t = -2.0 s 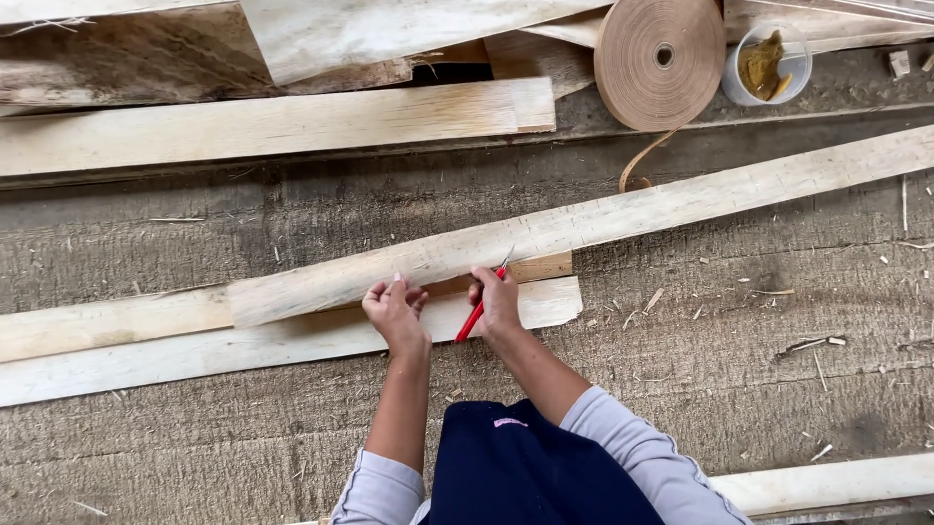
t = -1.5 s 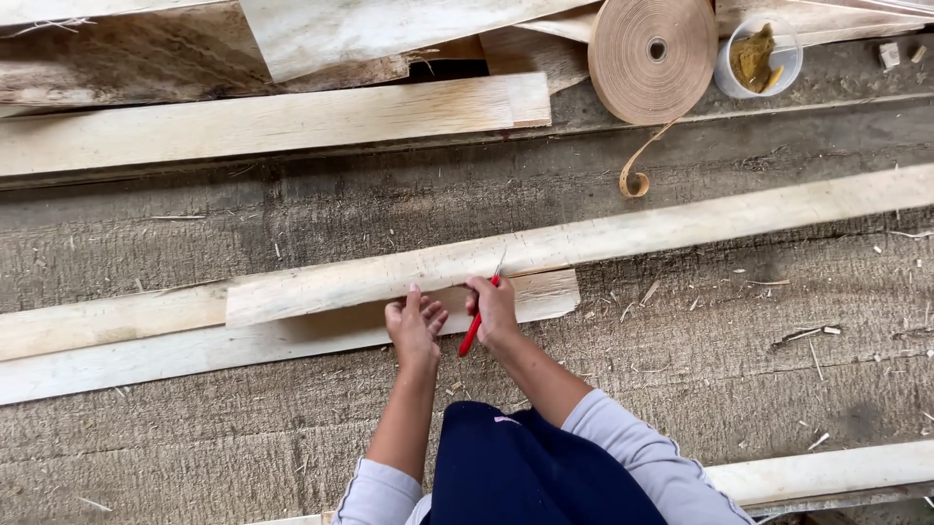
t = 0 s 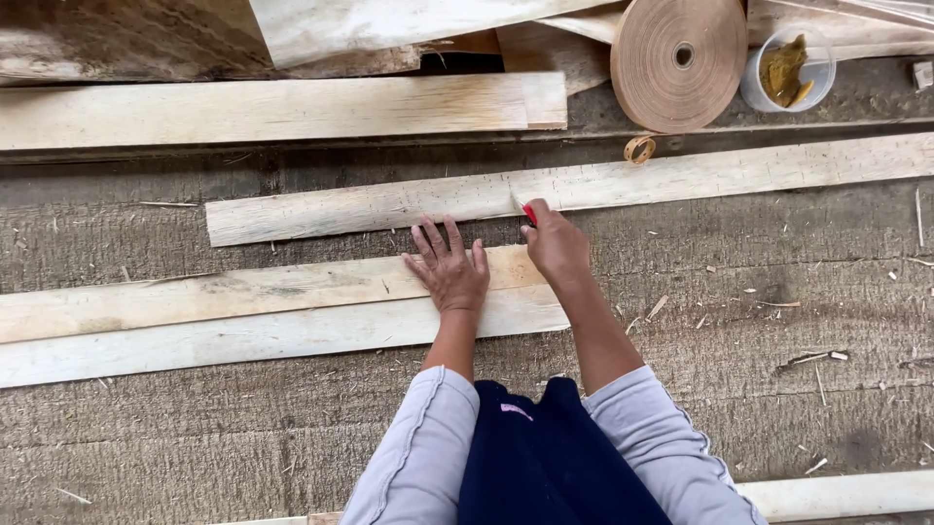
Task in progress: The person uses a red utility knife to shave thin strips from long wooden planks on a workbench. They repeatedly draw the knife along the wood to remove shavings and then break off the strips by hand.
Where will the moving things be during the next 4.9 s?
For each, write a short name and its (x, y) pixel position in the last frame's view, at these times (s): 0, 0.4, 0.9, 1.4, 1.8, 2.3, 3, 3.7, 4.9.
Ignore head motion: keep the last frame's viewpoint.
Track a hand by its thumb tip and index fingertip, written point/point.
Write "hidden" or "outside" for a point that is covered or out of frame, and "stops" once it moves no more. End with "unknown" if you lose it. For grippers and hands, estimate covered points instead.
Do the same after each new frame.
red utility knife: (533, 217) (562, 212) (578, 200) (587, 202) (609, 200) (622, 201) (567, 196) (579, 224) (528, 343)
long pale wood strip with gray grain: (576, 187) (585, 178) (610, 162) (627, 160) stops
whitish wood strip with brown stains: (248, 337) (248, 337) (248, 337) (248, 337) (248, 337) (248, 337) (248, 337) (248, 337) (218, 357)
left hand: (477, 242)/(448, 217) (480, 244)/(452, 215) (479, 247)/(453, 216) (492, 230)/(467, 201) (499, 223)/(473, 195) (499, 223)/(474, 195) (499, 223)/(473, 194) (501, 224)/(474, 196) (427, 372)/(411, 370)
right hand: (523, 232)/(528, 215) (553, 217)/(552, 201) (570, 207)/(567, 187) (579, 210)/(578, 191) (600, 205)/(599, 186) (603, 218)/(608, 199) (557, 208)/(558, 185) (563, 242)/(569, 220) (522, 368)/(528, 351)

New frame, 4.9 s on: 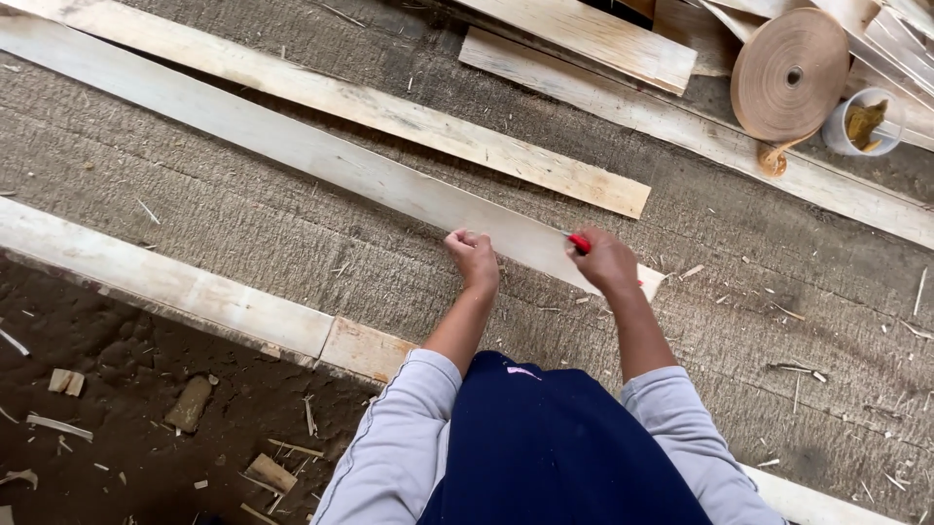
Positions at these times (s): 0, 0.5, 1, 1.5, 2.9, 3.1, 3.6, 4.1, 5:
red utility knife: (581, 244) (616, 281) (592, 293) (608, 320) (628, 317) (628, 311) (628, 313) (624, 320) (612, 346)
whitish wood strip with brown stains: (314, 153) (331, 187) (314, 190) (339, 197) (377, 187) stops
left hand: (484, 238)/(469, 234) (473, 261)/(474, 260) (437, 258)/(423, 251) (530, 305)/(532, 279) (604, 311)/(603, 260) stops
right hand: (568, 262)/(576, 252) (599, 298)/(609, 293) (590, 302)/(585, 289) (597, 331)/(606, 321) (620, 311)/(625, 316) (616, 309)/(625, 314) (615, 311)/(624, 317) (613, 321)/(620, 328) (601, 349)/(607, 358)

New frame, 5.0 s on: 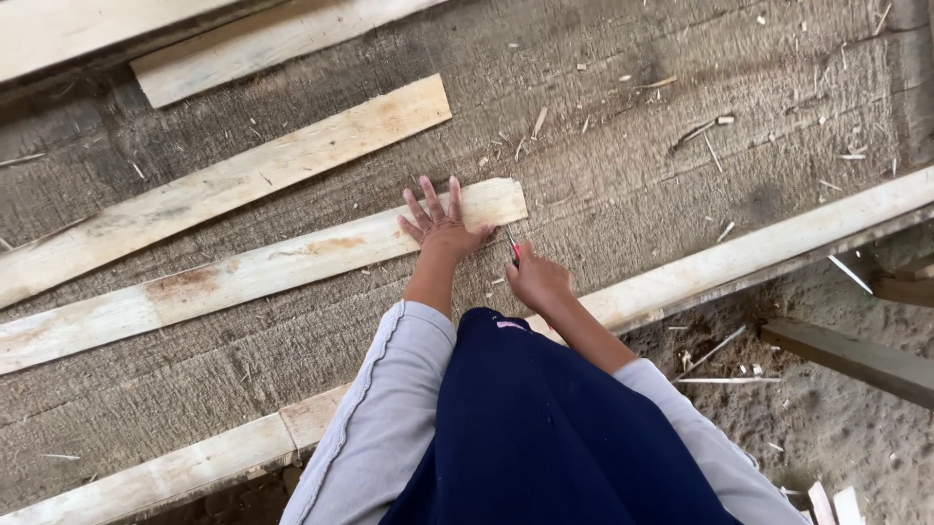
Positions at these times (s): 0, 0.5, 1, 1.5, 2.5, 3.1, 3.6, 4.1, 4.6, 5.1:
red utility knife: (515, 255) (505, 210) (506, 211) (514, 240) (517, 247) (508, 208) (505, 209) (508, 217) (513, 238) (518, 258)
right hand: (505, 268)/(520, 267) (496, 218)/(510, 216) (497, 224)/(510, 222) (506, 253)/(519, 250) (505, 261)/(524, 259) (499, 218)/(510, 217) (493, 218)/(508, 218) (496, 228)/(511, 228) (503, 248)/(515, 247) (509, 272)/(527, 268)

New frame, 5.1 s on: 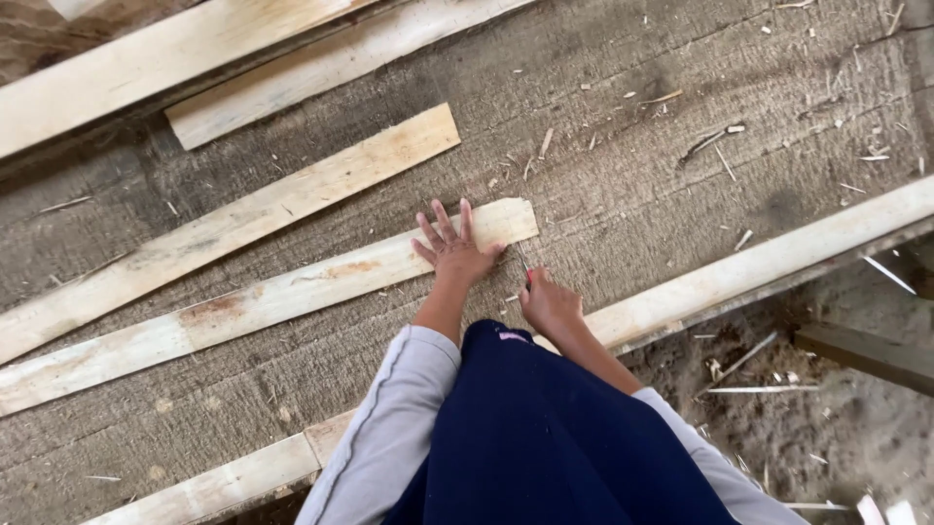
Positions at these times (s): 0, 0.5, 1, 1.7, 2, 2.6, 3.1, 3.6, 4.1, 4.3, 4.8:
red utility knife: (528, 276) (515, 229) (513, 229) (515, 236) (520, 258) (530, 284) (567, 253) (575, 269) (579, 301) stops
whitish wood strip with brown stains: (238, 311) (238, 311) (238, 311) (238, 311) (238, 311) (238, 311) (231, 323) (217, 367) (213, 378) (215, 374) (229, 355)
left hand: (500, 245)/(464, 202) (501, 247)/(464, 206) (500, 246)/(463, 204) (502, 246)/(464, 203) (501, 248)/(463, 205) (498, 248)/(461, 205) (499, 268)/(479, 220) (488, 261)/(466, 272) (502, 272)/(468, 279) (501, 265)/(469, 270) (506, 247)/(475, 254)
right hand: (519, 290)/(538, 285) (505, 238)/(517, 237) (501, 237)/(514, 236) (502, 250)/(518, 247) (511, 268)/(522, 267) (517, 292)/(530, 286) (551, 248)/(567, 233) (555, 234)/(549, 237) (556, 238)/(548, 258) (548, 237)/(555, 253) (535, 218)/(549, 231)

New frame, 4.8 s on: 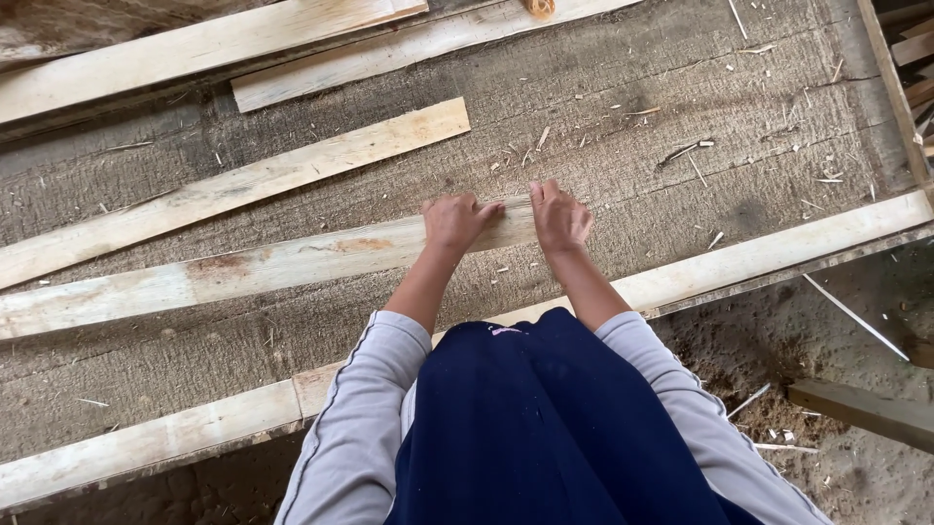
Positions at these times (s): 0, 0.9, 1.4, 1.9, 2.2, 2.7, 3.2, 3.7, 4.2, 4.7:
red utility knife: (569, 245) (560, 235) (557, 219) (563, 216) (556, 249) (551, 259) (534, 275) (539, 264) stops
whitish wood strip with brown stains: (244, 273) (244, 275) (243, 273) (243, 272) (246, 272) (265, 266) (253, 261) (255, 248) (273, 126) (434, 26)
small pale wood offcut: hidden (539, 238) (535, 239) (537, 239) (538, 238) (537, 242) (536, 245) (557, 228) (525, 254) (525, 254)
left hand: (501, 205)/(473, 215) (494, 211)/(468, 220) (493, 210)/(467, 218) (495, 206)/(469, 214) (492, 208)/(468, 216) (471, 232)/(460, 253) (423, 243)/(424, 247) (449, 243)/(450, 243) (438, 216)/(431, 203) (449, 200)/(438, 170)
right hand: (529, 188)/(541, 204) (533, 194)/(522, 209) (520, 190)/(516, 195) (522, 190)/(523, 192) (533, 201)/(537, 197) (540, 201)/(541, 200) (555, 209)/(551, 185) (503, 215)/(513, 209) (487, 207)/(480, 195) (479, 194)/(473, 166)

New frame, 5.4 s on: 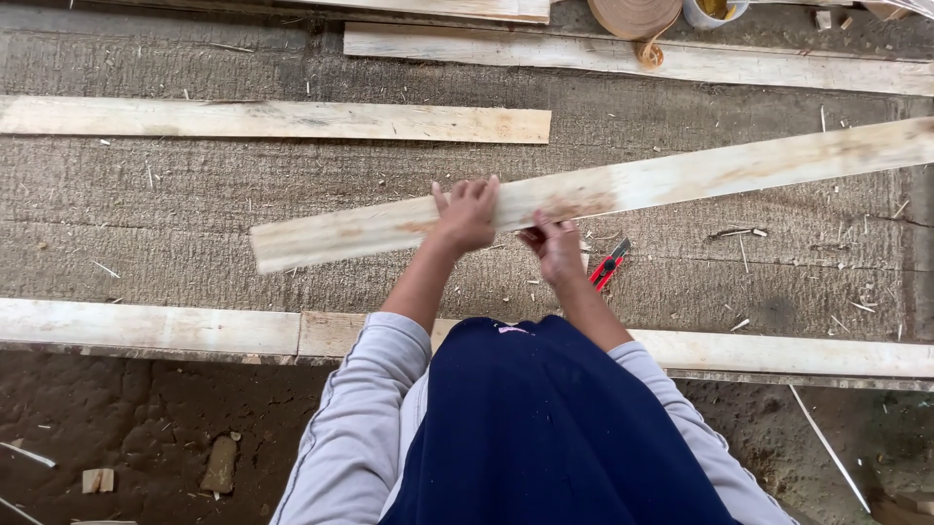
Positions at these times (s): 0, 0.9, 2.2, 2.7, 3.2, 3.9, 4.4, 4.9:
red utility knife: (609, 265) (609, 265) (601, 165) (562, 115) (540, 151) (233, 219) (144, 240) (91, 180)
whitish wood strip with brown stains: (598, 190) (496, 189) (504, 186) (499, 196) (403, 183) (189, 160) (146, 144) (119, 126)
small pale wood offcut: (582, 262) (580, 243) (585, 265) stops
left hand: (483, 229)/(497, 185) (459, 225)/(458, 227) (506, 225)/(506, 227) (501, 217)/(502, 220) (421, 206)/(422, 206) (317, 208)/(312, 205) (288, 215)/(268, 205) (264, 199)/(238, 194)
right hand: (535, 212)/(542, 207) (566, 268)/(575, 261) (566, 214)/(560, 188) (533, 196)/(536, 165) (521, 223)/(521, 172) (362, 242)/(371, 183) (345, 252)/(359, 201) (310, 224)/(326, 176)

